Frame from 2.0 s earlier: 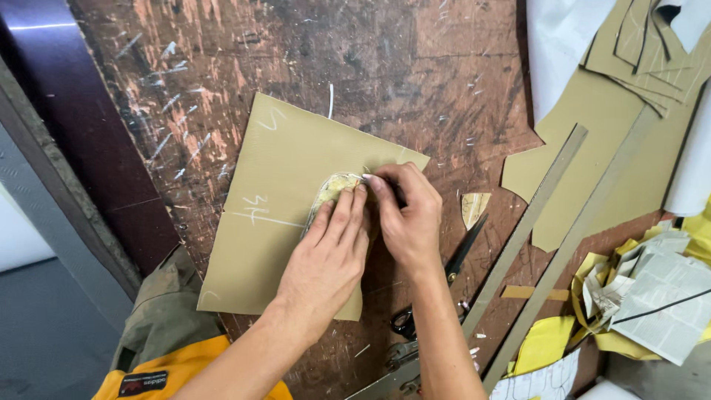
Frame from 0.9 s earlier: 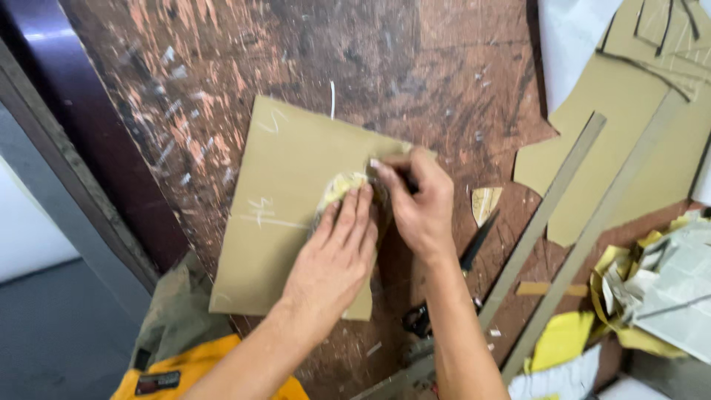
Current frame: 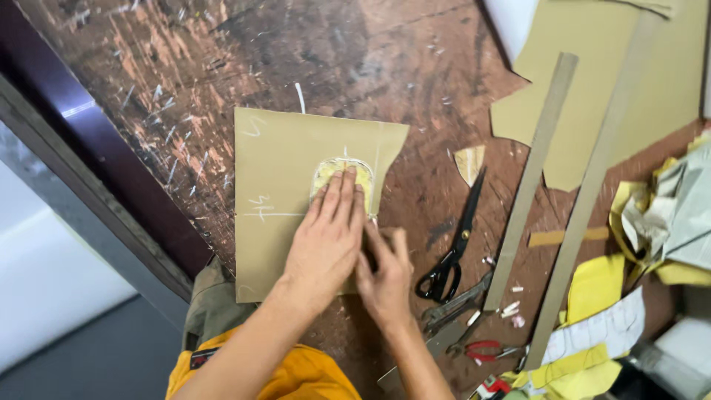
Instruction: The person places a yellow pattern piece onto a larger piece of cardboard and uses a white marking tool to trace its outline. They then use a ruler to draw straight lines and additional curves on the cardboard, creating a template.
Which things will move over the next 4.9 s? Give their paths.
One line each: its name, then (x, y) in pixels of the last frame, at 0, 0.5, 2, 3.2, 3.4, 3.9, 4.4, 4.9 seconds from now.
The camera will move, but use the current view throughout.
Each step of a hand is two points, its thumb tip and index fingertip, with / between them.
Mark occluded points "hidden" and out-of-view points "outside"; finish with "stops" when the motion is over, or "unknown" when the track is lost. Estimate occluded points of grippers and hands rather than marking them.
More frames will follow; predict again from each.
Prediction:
yellow oval pattern piece: (339, 211) (340, 217) (340, 217) (339, 219) (339, 216) (299, 208) (270, 216) (264, 214)
white marking chalk: (372, 221) hidden (386, 280) hidden hidden hidden (304, 259) (302, 257)
left hand: (347, 230)/(354, 184) (317, 255)/(349, 204) (318, 256)/(354, 206) (176, 264)/(184, 239) (166, 264)/(173, 239) (168, 221)/(174, 194) (242, 255)/(239, 192) (240, 258)/(240, 193)
right hand: (362, 247)/(369, 216) (362, 257)/(367, 235) (388, 286)/(386, 277) (333, 259)/(373, 245) (324, 259)/(371, 246) (327, 251)/(329, 245) (295, 253)/(303, 249) (293, 251)/(301, 246)

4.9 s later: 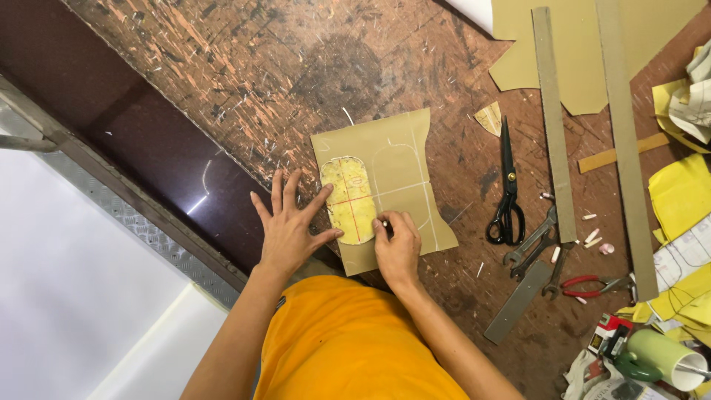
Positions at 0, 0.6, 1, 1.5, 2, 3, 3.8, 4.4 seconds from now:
white marking chalk: (384, 224) hidden hidden hidden hidden (384, 206) (437, 188) (341, 155)
left hand: (342, 236)/(329, 190) (341, 237)/(328, 191) (340, 239)/(329, 191) (341, 239)/(331, 184) (342, 239)/(326, 180) (345, 240)/(338, 181) (354, 231)/(355, 179) (351, 214)/(350, 178)
right hand: (377, 222)/(381, 217) (370, 226)/(375, 206) (369, 227)/(376, 207) (369, 228)/(375, 207) (370, 227)/(376, 207) (372, 226)/(374, 207) (439, 193)/(438, 184) (348, 154)/(344, 149)

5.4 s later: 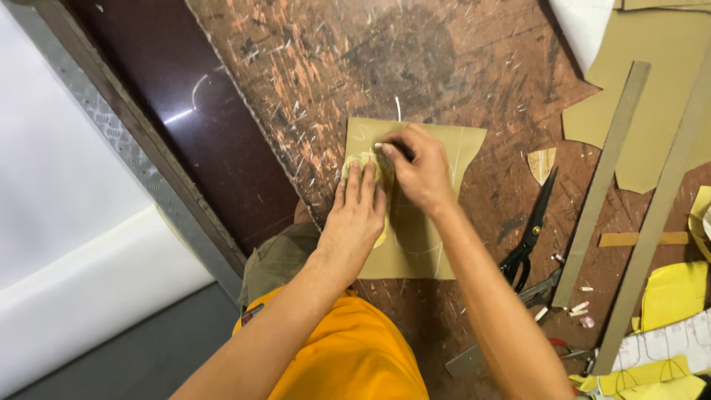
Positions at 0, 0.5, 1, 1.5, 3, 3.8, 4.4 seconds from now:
white marking chalk: (378, 146) (349, 158) (348, 156) (361, 152) (391, 160) (397, 173) (404, 209)
left hand: (366, 217)/(373, 183) (369, 216)/(369, 188) (370, 217)/(371, 188) (373, 217)/(376, 184) (368, 218)/(381, 174) (363, 220)/(387, 178) (360, 228)/(389, 180)
right hand: (384, 147)/(383, 141) (356, 157)/(353, 150) (355, 156)/(355, 150) (366, 150)/(366, 145) (399, 163)/(399, 157) (404, 179)/(404, 173) (411, 216)/(411, 210)

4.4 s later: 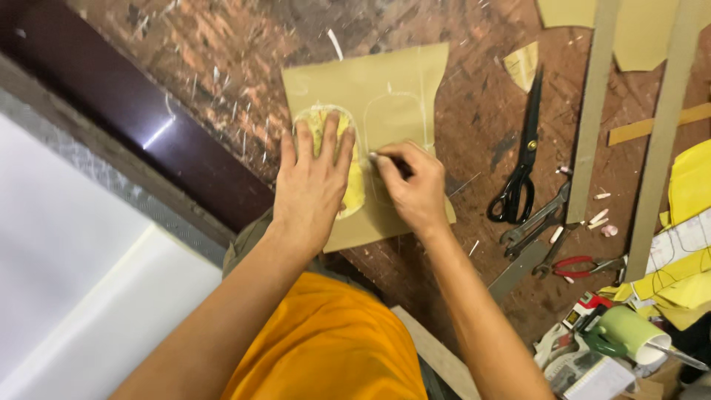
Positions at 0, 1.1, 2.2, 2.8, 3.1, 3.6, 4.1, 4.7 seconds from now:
white marking chalk: (373, 154) (361, 163) hidden hidden (367, 192) (367, 202) (367, 211) (361, 213)
left hand: (333, 188)/(347, 125) (335, 207)/(346, 128) (340, 215)/(352, 163) (343, 214)/(357, 162) (342, 215)/(357, 176) (341, 214)/(356, 177) (323, 211)/(354, 198) (316, 206)/(350, 209)
right hand: (382, 160)/(381, 153) (367, 164)/(364, 156) (369, 192)/(365, 175) (371, 196)/(370, 191) (373, 201)/(371, 196) (376, 218)/(374, 204) (351, 225)/(360, 210) (361, 221)/(366, 216)

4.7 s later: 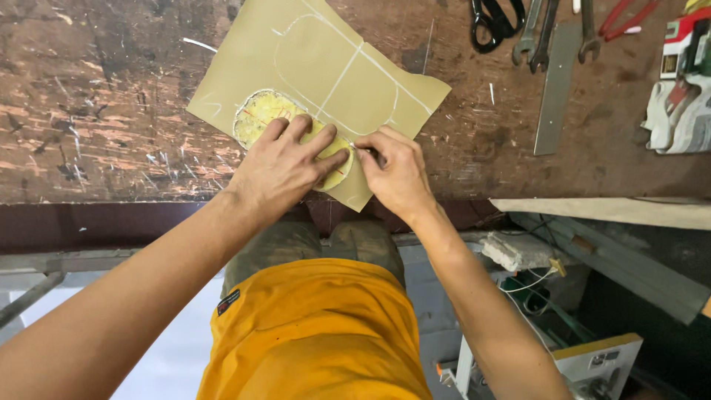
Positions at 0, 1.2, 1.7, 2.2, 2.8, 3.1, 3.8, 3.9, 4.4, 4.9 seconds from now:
white marking chalk: (353, 146) (347, 184) (327, 198) (363, 200) (349, 182) (365, 185) (385, 183) (387, 183) (389, 139) (487, 96)
left hand: (314, 173)/(343, 151) (311, 177)/(345, 163) (311, 176)/(345, 164) (311, 185)/(345, 161) (314, 179)/(343, 161) (312, 178)/(345, 157) (312, 176)/(344, 157) (313, 179)/(345, 159) (312, 178)/(338, 152) (190, 212)/(176, 192)
right hand: (360, 152)/(360, 144) (350, 190)/(351, 187) (326, 205)/(326, 199) (363, 208)/(365, 200) (351, 186)/(353, 182) (369, 190)/(368, 185) (374, 189)/(374, 187) (389, 188)/(390, 183) (398, 155)/(384, 149) (486, 101)/(479, 94)

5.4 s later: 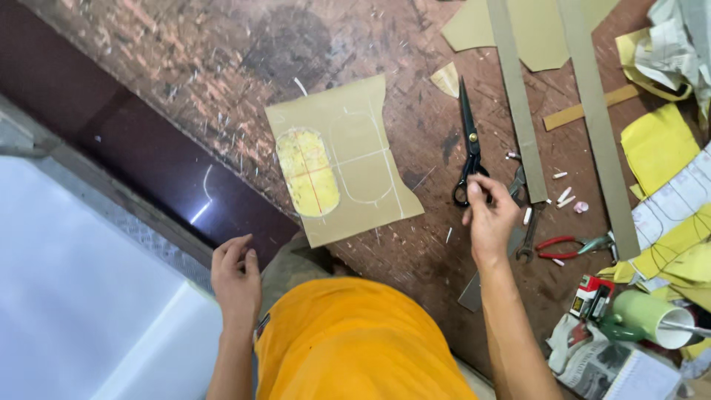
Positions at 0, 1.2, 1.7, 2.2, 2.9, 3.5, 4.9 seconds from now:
yellow oval pattern piece: (308, 172) (310, 175) (245, 152) outside (374, 8) (374, 8) hidden
white marking chalk: (472, 180) (450, 203) (464, 189) hidden hidden (359, 253) (349, 264)
shorter tan ruler strip: (514, 89) (514, 89) (514, 89) (514, 89) (510, 39) (301, 182) (296, 182)
left hand: (249, 252)/(248, 237) (302, 172)/(278, 137) (223, 152)/(209, 113) outside (182, 201)/(176, 174) (276, 157)/(266, 124) (307, 196)/(278, 136)
right hand: (471, 184)/(469, 178) (447, 204)/(445, 197) (464, 194)/(464, 186) (479, 170)/(498, 155) (522, 142)/(545, 140) (331, 269)/(350, 251) (319, 282)/(338, 260)

